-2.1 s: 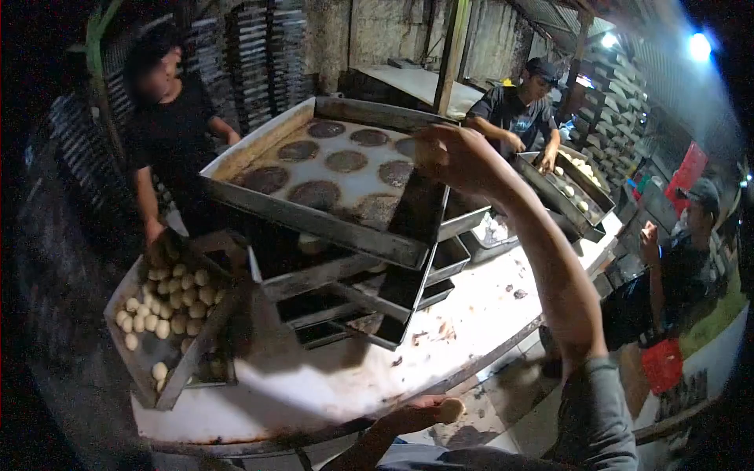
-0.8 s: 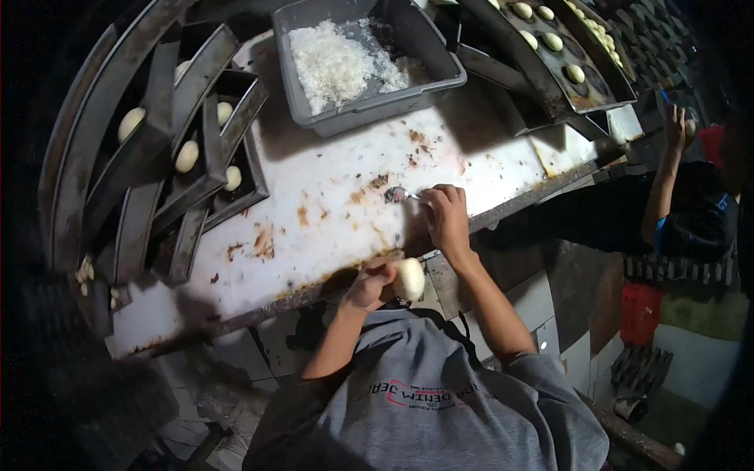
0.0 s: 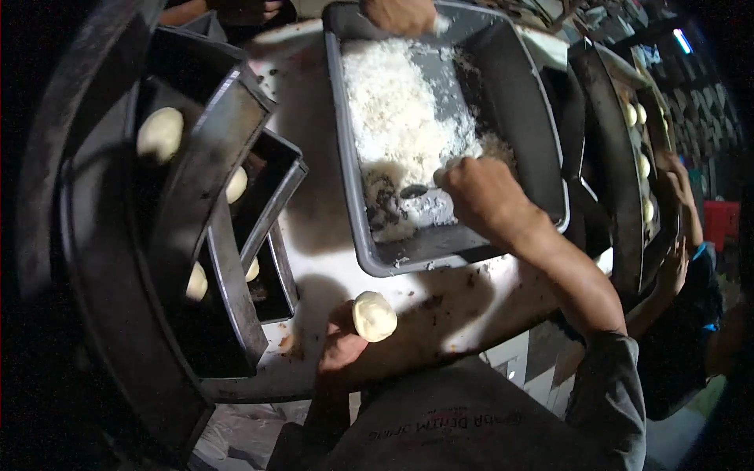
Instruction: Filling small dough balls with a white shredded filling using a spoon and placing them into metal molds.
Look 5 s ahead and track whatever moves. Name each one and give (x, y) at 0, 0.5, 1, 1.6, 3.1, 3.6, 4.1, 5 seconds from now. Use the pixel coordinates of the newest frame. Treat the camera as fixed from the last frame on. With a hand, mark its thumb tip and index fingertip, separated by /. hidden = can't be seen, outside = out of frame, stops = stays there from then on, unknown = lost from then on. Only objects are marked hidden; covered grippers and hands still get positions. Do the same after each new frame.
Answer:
metal spoon: (426, 188) (408, 238) (426, 268) (453, 319) hidden hidden hidden hidden
dough ball: (373, 316) (366, 314) (390, 292) (412, 334) (233, 453) (157, 397) (169, 299) (161, 344)
left hand: (361, 328)/(368, 302) (369, 319)/(366, 289) (377, 303)/(379, 271) (398, 331)/(401, 311) (232, 441)/(228, 435) (164, 411)/(161, 392) (79, 339)/(79, 335) (80, 353)/(77, 343)
right hand: (455, 185)/(461, 190) (435, 231)/(435, 232) (462, 254)/(453, 247) (473, 315)/(466, 315) (237, 450)/(227, 449) (154, 385)/(161, 375) (175, 300)/(176, 286) (168, 350)/(161, 339)

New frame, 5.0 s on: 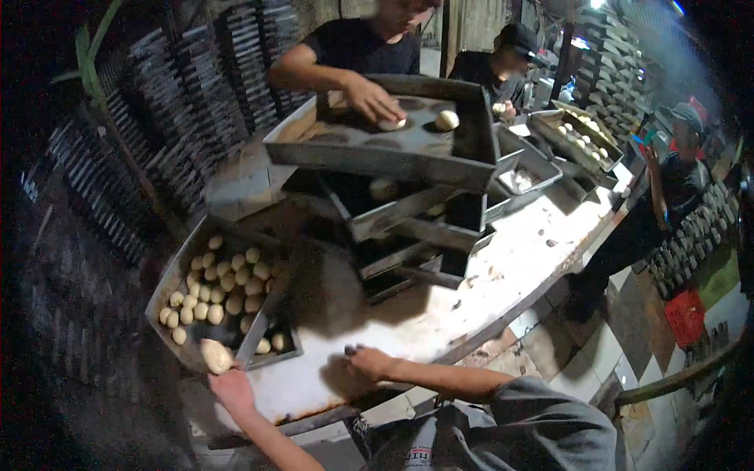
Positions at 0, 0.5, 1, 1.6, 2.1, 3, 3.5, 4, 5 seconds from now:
metal spoon: hidden hidden hidden (551, 241) (551, 244) (509, 198) (522, 187) (536, 215) (548, 235)
dough ball: (352, 357) (541, 165) (437, 145) stops
dough ball: (216, 356) (465, 338) (533, 302) (600, 297) (568, 258) (523, 231) (520, 220) (525, 224) (552, 314)
left hand: (211, 367)/(215, 353) (469, 345)/(472, 333) (533, 308)/(540, 298) (602, 299)/(600, 293) (549, 253)/(562, 256) (524, 238)/(516, 232) (520, 224)/(510, 220) (521, 223)/(518, 221) (548, 315)/(544, 306)
right hand: (356, 368)/(346, 361) (553, 185)/(536, 152) (498, 126)/(484, 90) (609, 280)/(596, 277) (559, 248)/(557, 241) (511, 193)/(515, 195) (529, 181)/(526, 182) (549, 212)/(541, 212) (559, 308)/(557, 301)

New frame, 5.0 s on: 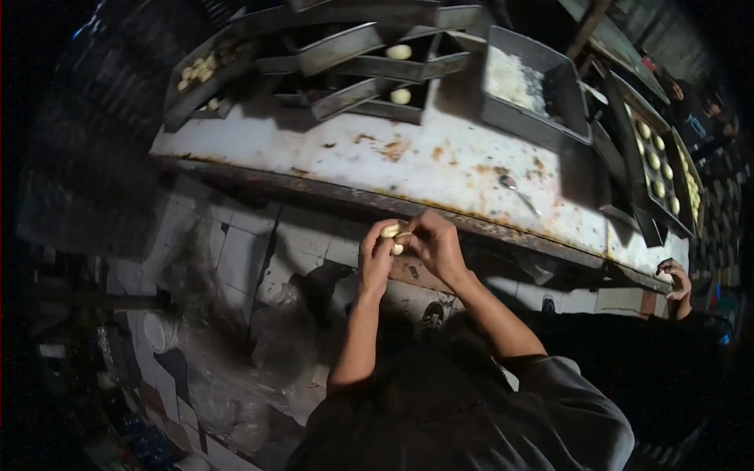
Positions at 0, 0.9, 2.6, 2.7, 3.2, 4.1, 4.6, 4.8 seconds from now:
metal spoon: (518, 194) (518, 194) (518, 194) (518, 194) (518, 194) (518, 194) (541, 114) (522, 87)
dough ball: (394, 237) (238, 176) outside outside stops
dough ball: hidden hidden (187, 47) (197, 38) (210, 68) (473, 266) (484, 156) (491, 148)
left hand: (392, 236)/(398, 223) (238, 181)/(242, 166) (185, 52)/(200, 25) (193, 46)/(209, 17) (205, 74)/(208, 53) (459, 249)/(471, 256) (481, 153)/(485, 155) (484, 146)/(489, 143)
right hand: (406, 241)/(409, 229) (246, 172)/(249, 162) outside outside (191, 4)/outside (512, 219)/(517, 212) (555, 131)/(556, 127) (533, 96)/(535, 99)

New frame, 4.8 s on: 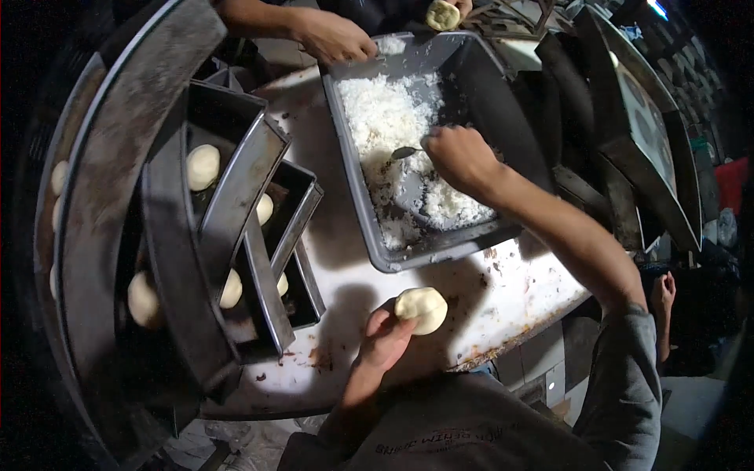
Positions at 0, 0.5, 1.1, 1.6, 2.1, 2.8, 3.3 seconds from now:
metal spoon: (416, 150) (408, 236) (414, 237) (439, 299) (459, 320) stops
dough ball: (421, 311) (383, 314) (391, 279) (410, 293) (384, 401) outside (185, 419)
left hand: (411, 321)/(413, 296) (354, 319)/(372, 300) (385, 297)/(376, 270) (387, 303)/(399, 284) (372, 409)/(373, 387) outside/(247, 470) (183, 414)/(179, 404)
right hand: (441, 158)/(444, 159) (427, 230)/(429, 230) (440, 219)/(432, 217) (476, 293)/(460, 292) (413, 390)/(405, 377) outside (187, 419)/(174, 415)

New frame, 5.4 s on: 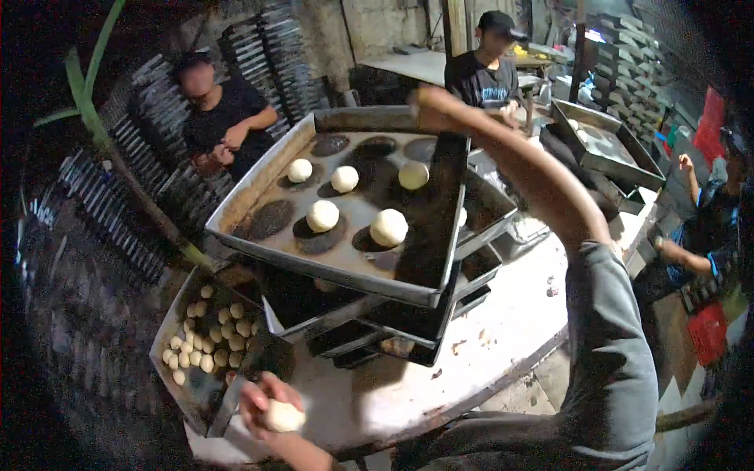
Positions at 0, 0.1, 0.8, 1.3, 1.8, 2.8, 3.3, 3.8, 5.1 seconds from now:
metal spoon: (556, 285) (556, 285) (556, 285) (554, 285) (546, 213) (535, 215) (551, 270) (557, 290) (557, 290)
dough ball: (424, 113) (426, 140) hidden hidden hidden hidden hidden hidden hidden
dough ball: (283, 417) (338, 424) (578, 340) (585, 334) (530, 296) (534, 255) (539, 281) (554, 332) outside
left hand: (266, 434)/(264, 406) (313, 429)/(319, 413) (576, 344)/(578, 332) (573, 333)/(575, 326) (534, 291)/(527, 290) (537, 256)/(526, 248) (536, 281)/(534, 275) (556, 333)/(548, 321) outside
right hand: (418, 103)/(409, 96) (413, 117)/(402, 111) (601, 325)/(577, 319) (567, 291)/(562, 286) (554, 224)/(552, 221) (549, 210)/(543, 213) (569, 267)/(560, 265) (561, 300)/(553, 303) outside

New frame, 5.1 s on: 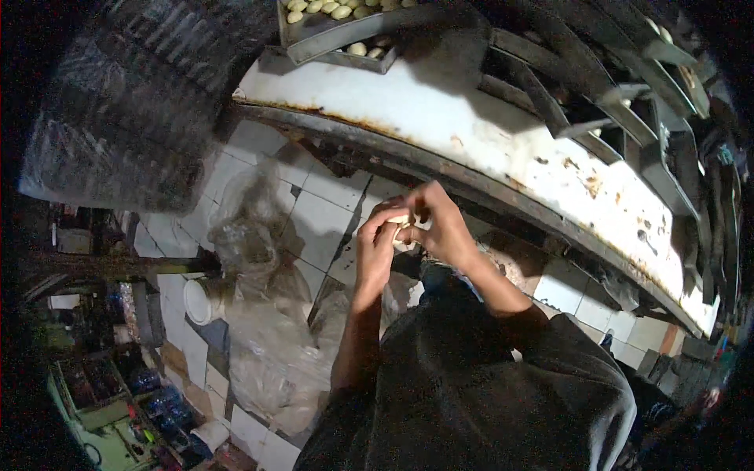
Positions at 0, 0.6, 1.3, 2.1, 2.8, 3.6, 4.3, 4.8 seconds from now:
dough ball: (403, 230) (395, 107) (448, 127) (644, 47) outside stops
dough ball: hidden (325, 4) (348, 17) (444, 121) (542, 169) (611, 286) (627, 225) (605, 215)
left hand: (395, 220)/(406, 213) (363, 115)/(365, 101) (346, 30)/(348, 21) (432, 121)/(448, 134) (526, 186)/(542, 185) (588, 281)/(601, 287) (617, 228)/(618, 226) (601, 234)/(593, 222)
right hand: (405, 231)/(411, 206) (396, 107)/(404, 107) (439, 122)/(451, 114) (644, 40)/(616, 21) unknown

